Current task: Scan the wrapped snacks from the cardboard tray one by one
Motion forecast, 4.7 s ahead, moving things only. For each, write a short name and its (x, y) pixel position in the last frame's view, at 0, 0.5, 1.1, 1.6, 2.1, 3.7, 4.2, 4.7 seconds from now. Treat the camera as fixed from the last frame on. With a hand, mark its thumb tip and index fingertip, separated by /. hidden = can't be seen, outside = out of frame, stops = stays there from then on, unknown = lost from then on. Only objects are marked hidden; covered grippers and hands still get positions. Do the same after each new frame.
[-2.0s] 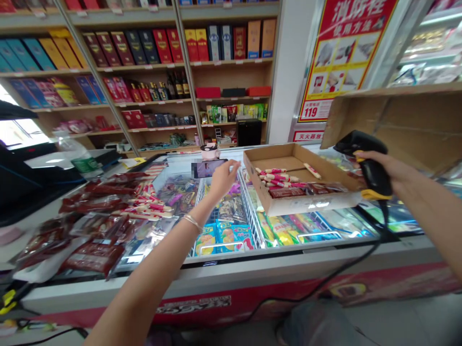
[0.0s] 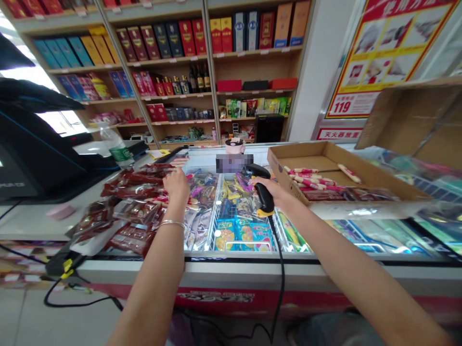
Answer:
black and yellow barcode scanner: (261, 188) (258, 194) (258, 195) (258, 194) (260, 190) hidden (330, 145) (257, 188)
pink and cream snack stick: (185, 179) (202, 162) (196, 158) (195, 157) (196, 159) (274, 159) hidden hidden
left hand: (181, 176)/(181, 174) (203, 161)/(202, 153) (194, 160)/(197, 150) (192, 164)/(197, 150) (193, 163)/(199, 151) (274, 162)/(277, 160) (191, 189)/(192, 186) (186, 192)/(191, 189)
right hand: (251, 181)/(252, 183) (245, 187)/(248, 189) (245, 189)/(249, 191) (246, 187)/(249, 189) (248, 183)/(250, 184) unknown

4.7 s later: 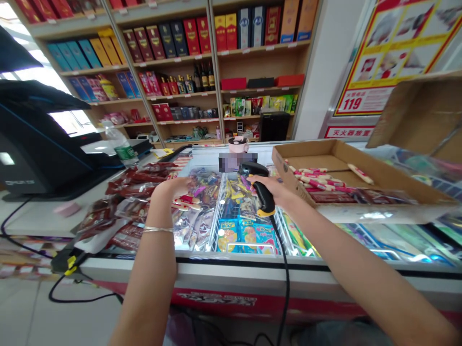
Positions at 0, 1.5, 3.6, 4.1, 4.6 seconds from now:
black and yellow barcode scanner: (261, 188) (262, 190) outside outside (258, 190)
pink and cream snack stick: hidden (189, 158) (276, 155) hidden hidden
left hand: (188, 191)/(194, 188) (193, 159)/(191, 154) (269, 157)/(265, 154) (233, 156)/(236, 155) (196, 187)/(195, 188)
right hand: (249, 179)/(250, 180) (251, 182)/(253, 184) (437, 159)/(436, 162) (447, 156)/(449, 160) (245, 180)/(247, 183)

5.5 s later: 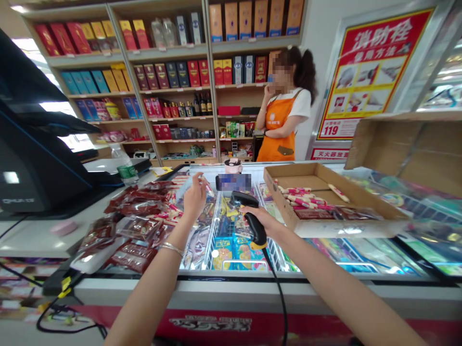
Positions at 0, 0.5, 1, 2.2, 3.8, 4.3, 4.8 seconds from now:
black and yellow barcode scanner: (252, 218) (252, 218) (253, 217) (256, 216) (419, 200) (345, 182) (258, 206)
pink and cream snack stick: (206, 185) (207, 185) (206, 185) (209, 187) (279, 188) hidden hidden
left hand: (204, 183)/(202, 174) (205, 184)/(203, 178) (209, 183)/(201, 179) (205, 187)/(207, 186) (270, 182)/(272, 182) (202, 200)/(206, 193) (185, 212)/(191, 211)
right hand: (241, 210)/(243, 212) (242, 211)/(243, 211) (243, 210)/(243, 210) (244, 207)/(246, 208) (402, 192)/(405, 196) (330, 174)/(331, 179) (247, 197)/(248, 198)

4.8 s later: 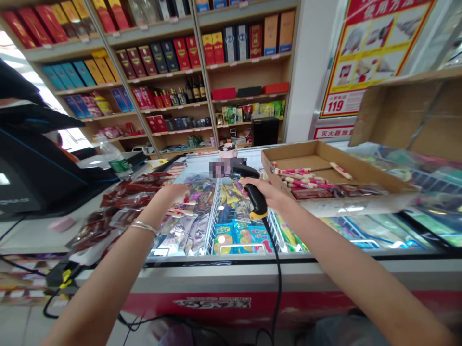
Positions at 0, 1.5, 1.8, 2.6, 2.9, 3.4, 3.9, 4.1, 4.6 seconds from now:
black and yellow barcode scanner: (253, 190) (252, 203) (252, 202) (253, 202) (253, 198) (390, 165) (419, 170) (416, 166) (270, 160)
pink and cream snack stick: hidden (205, 177) (205, 176) (206, 178) (205, 175) (227, 174) (283, 175) hidden hidden
left hand: (180, 201)/(187, 200) (206, 176)/(201, 176) (208, 177)/(204, 175) (209, 180)/(205, 177) (207, 177)/(204, 174) (227, 176)/(221, 173) (274, 165)/(278, 165) (244, 160)/(248, 159) (184, 207)/(184, 201)
right hand: (240, 181)/(242, 183) (238, 195)/(239, 196) (239, 194)/(241, 196) (241, 194)/(242, 194) (241, 188)/(243, 189) (368, 156)/(367, 158) (400, 162)/(401, 164) (394, 159)/(395, 159) (259, 152)/(260, 157)

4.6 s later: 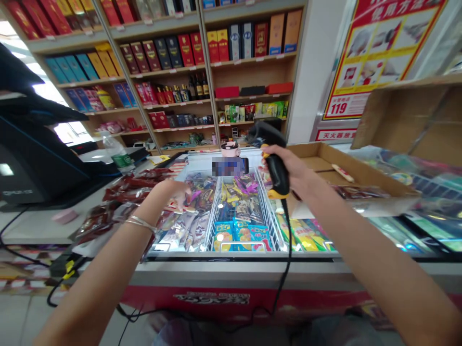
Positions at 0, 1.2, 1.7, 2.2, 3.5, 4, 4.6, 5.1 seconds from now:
black and yellow barcode scanner: (274, 160) (244, 202) (245, 203) (245, 203) (385, 151) (245, 181) (248, 194) (250, 192)
pink and cream snack stick: hidden hidden hidden hidden hidden hidden (200, 181) (221, 186)
left hand: (185, 204)/(186, 197) (187, 172)/(184, 170) (188, 173)/(186, 170) (189, 174)/(187, 171) (201, 166)/(201, 166) (173, 195)/(170, 192) (198, 170)/(197, 167) (225, 187)/(216, 194)
right hand: (263, 151)/(263, 155) (232, 194)/(235, 193) (233, 196)/(235, 193) (233, 196)/(235, 193) (372, 141)/(373, 144) (235, 174)/(236, 176) (237, 186)/(238, 186) (243, 183)/(245, 185)

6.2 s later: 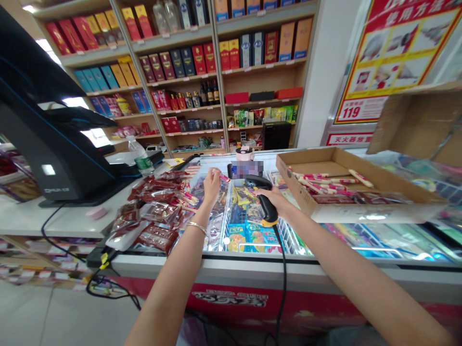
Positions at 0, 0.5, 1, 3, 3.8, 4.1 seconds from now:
black and yellow barcode scanner: (264, 199) (264, 200) (311, 173) (256, 196) stops
brown snack packet: hidden hidden hidden (162, 182) (214, 169) (209, 181)
right hand: (254, 192)/(257, 189) (254, 193)/(257, 189) (296, 165)/(299, 163) (247, 187)/(248, 186) stops

